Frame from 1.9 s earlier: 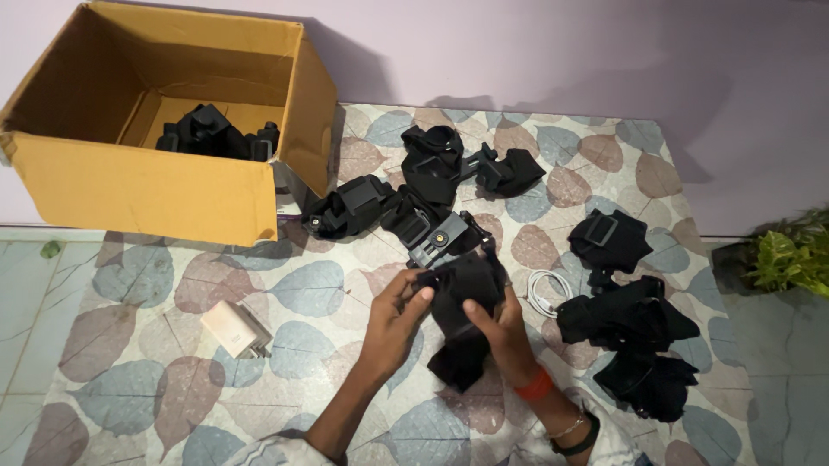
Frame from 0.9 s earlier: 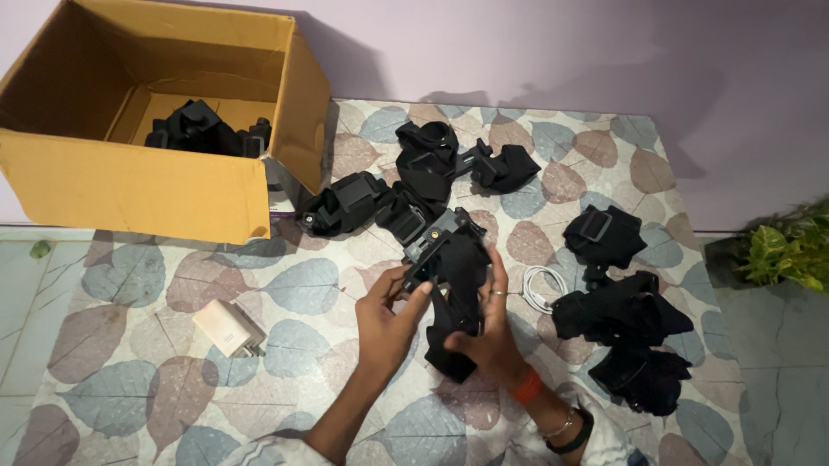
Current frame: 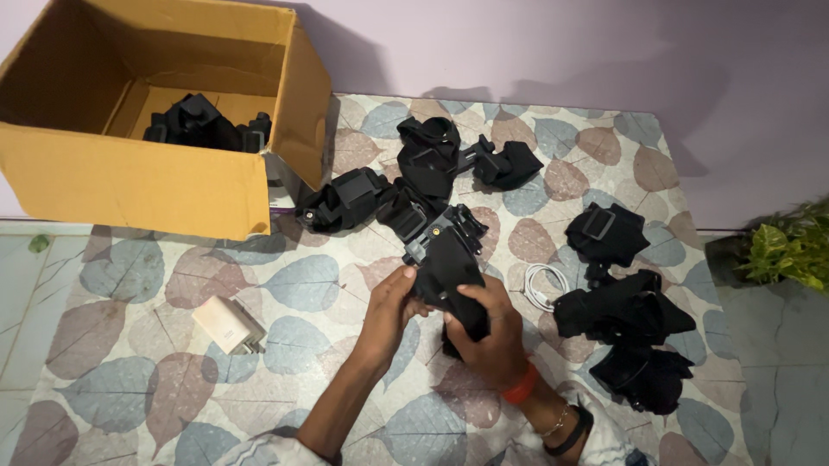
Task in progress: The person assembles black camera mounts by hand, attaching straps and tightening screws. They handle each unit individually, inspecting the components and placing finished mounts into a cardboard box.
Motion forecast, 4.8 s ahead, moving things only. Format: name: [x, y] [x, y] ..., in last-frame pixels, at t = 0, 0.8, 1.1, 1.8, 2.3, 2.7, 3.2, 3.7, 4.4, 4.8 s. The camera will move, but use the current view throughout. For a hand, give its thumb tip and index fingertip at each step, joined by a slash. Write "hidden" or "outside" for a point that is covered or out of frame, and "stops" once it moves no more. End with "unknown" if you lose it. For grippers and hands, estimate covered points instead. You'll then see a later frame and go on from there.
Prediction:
black strap mount with thumbscrew: [452, 278] [460, 292] [466, 286] [455, 277] [453, 280] [449, 282] [462, 293] [443, 296] [438, 294] [431, 292]
left hand: [409, 267]/[431, 282] [410, 276]/[438, 320] [417, 278]/[441, 277] [411, 275]/[428, 276] [414, 277]/[437, 268] [414, 286]/[442, 282] [434, 316]/[445, 280] [439, 315]/[436, 260] [417, 291]/[427, 261] [385, 268]/[426, 268]
right hand: [450, 315]/[464, 284] [451, 323]/[484, 264] [455, 312]/[490, 258] [470, 306]/[485, 252] [463, 309]/[480, 277] [461, 310]/[472, 275] [474, 311]/[480, 290] [431, 344]/[431, 315] [438, 331]/[457, 300] [441, 328]/[430, 324]

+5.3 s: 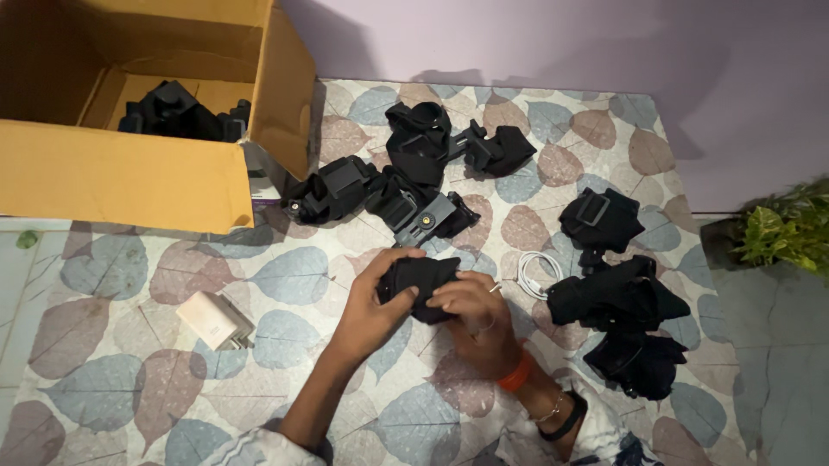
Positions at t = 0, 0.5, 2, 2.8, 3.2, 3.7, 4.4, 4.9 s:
black strap mount with thumbscrew: [420, 285] [426, 291] [446, 292] [444, 290] [409, 268] [406, 271] stops
left hand: [414, 292]/[421, 256] [415, 300]/[426, 271] [452, 328]/[442, 258] [453, 314]/[430, 254] [412, 276]/[408, 246] [412, 272]/[398, 244] [413, 270]/[403, 251] [409, 268]/[400, 250]
right hand: [438, 312]/[447, 307] [441, 310]/[441, 302] [457, 295]/[463, 248] [454, 297]/[463, 251] [463, 298]/[458, 258] [448, 302]/[448, 291] [443, 301]/[446, 296] [446, 303]/[445, 284]

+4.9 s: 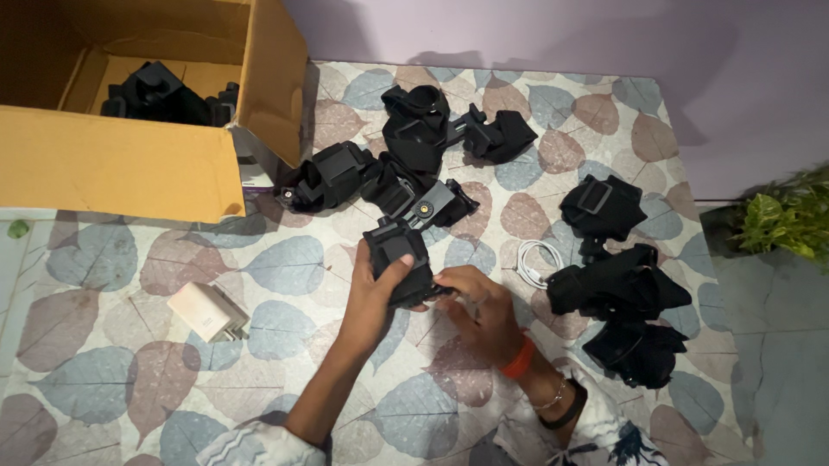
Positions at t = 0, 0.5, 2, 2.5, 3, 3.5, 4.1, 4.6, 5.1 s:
left hand: [406, 259]/[396, 241] [417, 265]/[403, 241] [405, 258]/[399, 237] [405, 260]/[399, 238] [422, 264]/[409, 234] stops
right hand: [443, 295]/[443, 276] [449, 283]/[455, 296] [441, 295]/[437, 283] [441, 309]/[446, 280] [438, 300]/[453, 299] [437, 300]/[454, 300] [440, 301]/[451, 296] [436, 308]/[448, 298] [440, 296]/[456, 304]

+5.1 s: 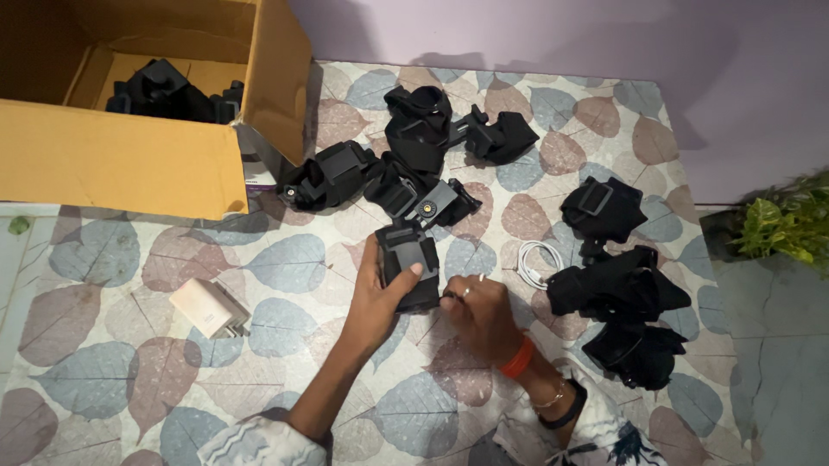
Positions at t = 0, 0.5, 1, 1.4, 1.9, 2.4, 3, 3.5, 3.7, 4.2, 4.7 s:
black strap mount with thumbscrew: [409, 268] [410, 270] [409, 269] [405, 266] [405, 259] [424, 259] [415, 172] [389, 143] [385, 127] [226, 63] [226, 63]
black strap mount with gray phone clamp: [418, 193] [418, 193] [418, 193] [418, 193] [418, 193] [418, 193] [418, 193] [418, 193] [418, 193] [470, 196] [453, 231]
left hand: [419, 266]/[406, 232] [415, 271]/[408, 239] [418, 271]/[403, 230] [416, 267]/[390, 223] [420, 269]/[384, 218] [434, 271]/[402, 227] [428, 198]/[363, 141] [417, 158]/[382, 128] [414, 162]/[383, 124] [408, 213]/[404, 161] [459, 275]/[441, 223]
right hand: [443, 296]/[458, 303] [433, 321]/[441, 295] [436, 314]/[449, 298] [445, 299]/[445, 292] [417, 310]/[438, 247] [443, 306]/[450, 253] [438, 219]/[441, 156] [420, 166]/[408, 139] [412, 160]/[399, 126] [405, 201]/[393, 158] [436, 268]/[446, 234]

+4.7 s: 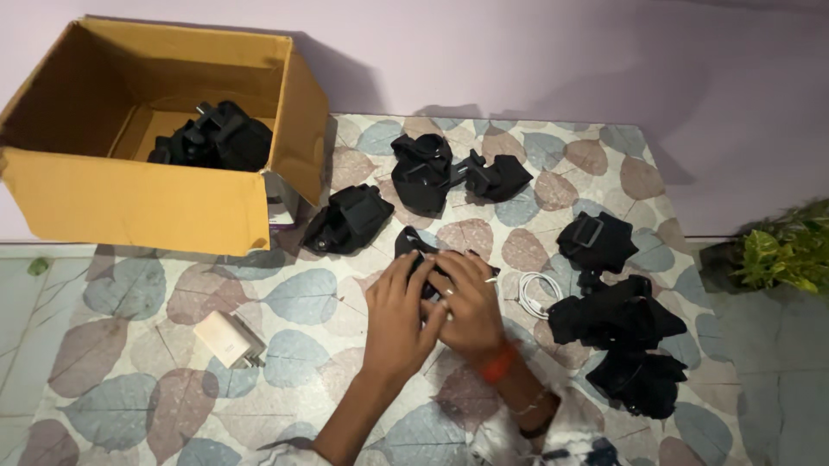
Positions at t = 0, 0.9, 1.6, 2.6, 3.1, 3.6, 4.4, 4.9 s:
black strap mount with gray phone clamp: [426, 265] [424, 287] [408, 266] [402, 268] [404, 272] [399, 273] [399, 277] [409, 285]
left hand: [443, 305]/[426, 259] [405, 288]/[396, 253] [396, 286]/[385, 243] [384, 277]/[391, 259] [385, 275]/[395, 261] [379, 273]/[396, 260] [379, 274]/[396, 264] [368, 271]/[425, 287]
right hand: [422, 300]/[430, 269] [461, 289]/[466, 261] [422, 316]/[427, 282] [447, 288]/[451, 277] [452, 282]/[455, 280] [449, 291]/[455, 273] [448, 290]/[449, 280] [447, 299]/[444, 263]

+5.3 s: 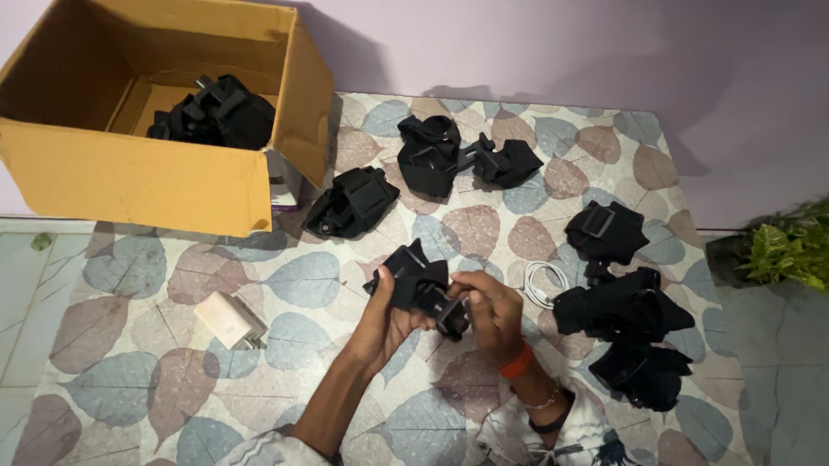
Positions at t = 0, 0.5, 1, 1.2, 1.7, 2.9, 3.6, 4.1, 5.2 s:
black strap mount with gray phone clamp: [420, 285] [425, 296] [420, 305] [406, 275] [391, 265] stops
left hand: [379, 263]/[436, 279] [385, 275]/[443, 302] [388, 300]/[437, 273] [381, 279]/[397, 232] [390, 270]/[409, 249] [394, 271]/[397, 247] [400, 272]/[400, 249] [395, 268]/[398, 246] [407, 274]/[405, 254]
right hand: [472, 289]/[454, 274] [444, 289]/[442, 271] [427, 314]/[431, 298] [439, 299]/[437, 291] [456, 277]/[459, 264] [454, 280]/[459, 259] [459, 269]/[458, 255] [453, 282]/[458, 258] [455, 280]/[461, 254]

